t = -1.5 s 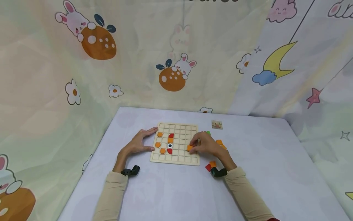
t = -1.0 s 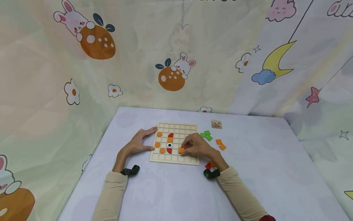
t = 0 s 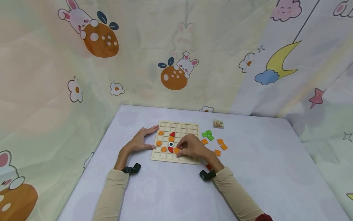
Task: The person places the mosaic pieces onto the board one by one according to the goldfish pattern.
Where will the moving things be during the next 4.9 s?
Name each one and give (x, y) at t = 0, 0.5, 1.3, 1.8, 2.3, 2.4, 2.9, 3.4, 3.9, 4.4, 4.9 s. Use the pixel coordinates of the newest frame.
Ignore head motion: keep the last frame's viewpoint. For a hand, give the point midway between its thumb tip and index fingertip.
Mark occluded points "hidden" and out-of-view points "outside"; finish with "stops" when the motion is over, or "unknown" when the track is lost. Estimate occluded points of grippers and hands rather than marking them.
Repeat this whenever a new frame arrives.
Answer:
orange square tile: (205, 142) (205, 142) (205, 142) (205, 142) (205, 142) (205, 142) (205, 141) (204, 141) (201, 141) (196, 142) (188, 142)
right hand: (177, 153) (177, 153) (192, 147) (206, 142) (206, 143) (207, 143) (207, 143) (205, 143) (202, 143) (197, 143) (189, 144)

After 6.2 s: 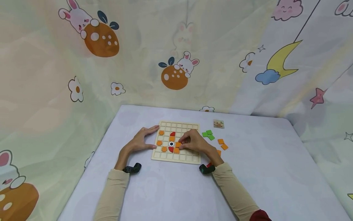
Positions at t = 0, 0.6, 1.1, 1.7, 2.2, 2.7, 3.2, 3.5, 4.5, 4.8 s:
right hand: (180, 146) (180, 145) (180, 146) (180, 144) (195, 140) (207, 140) (217, 140) stops

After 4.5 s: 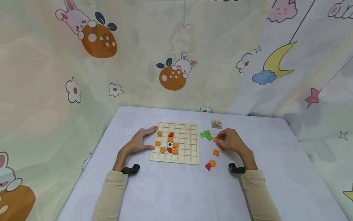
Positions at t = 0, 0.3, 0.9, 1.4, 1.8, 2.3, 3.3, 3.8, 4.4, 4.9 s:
orange square tile: (217, 140) (216, 139) (208, 137) (200, 139) (196, 140) (190, 140) (181, 139) (179, 140) stops
right hand: (218, 141) (218, 140) (210, 139) (202, 140) (197, 141) (191, 141) (182, 140) (180, 140) stops

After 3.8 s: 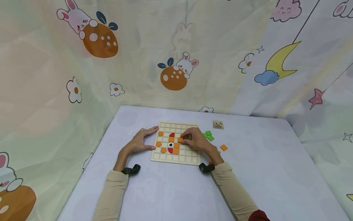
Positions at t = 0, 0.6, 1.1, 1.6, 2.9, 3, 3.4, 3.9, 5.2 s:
right hand: (181, 141) (179, 141) (179, 141) (179, 141) (197, 143) (200, 143) (213, 143) (225, 148) (225, 146)

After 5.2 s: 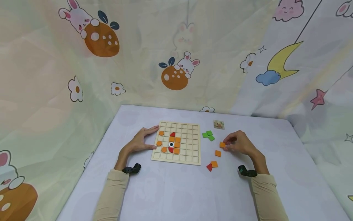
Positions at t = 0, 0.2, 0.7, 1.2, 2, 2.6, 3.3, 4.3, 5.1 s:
orange square tile: (223, 145) (222, 143) (215, 143) (207, 147) (194, 150) (187, 152) (185, 151) stops
right hand: (225, 146) (224, 145) (218, 144) (209, 149) (196, 152) (188, 154) (187, 154) stops

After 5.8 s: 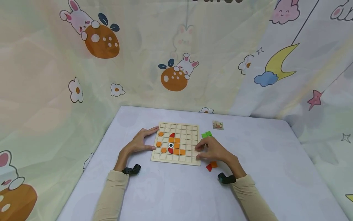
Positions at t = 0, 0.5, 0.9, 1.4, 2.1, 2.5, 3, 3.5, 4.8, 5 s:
orange square tile: hidden (218, 154) (218, 154) (219, 154) (218, 152) (212, 148) (203, 148) (196, 148) (186, 147) (185, 147)
right hand: (197, 155) (209, 159) (214, 158) (220, 156) (220, 154) (214, 151) (206, 150) (198, 149) (187, 149) (186, 148)

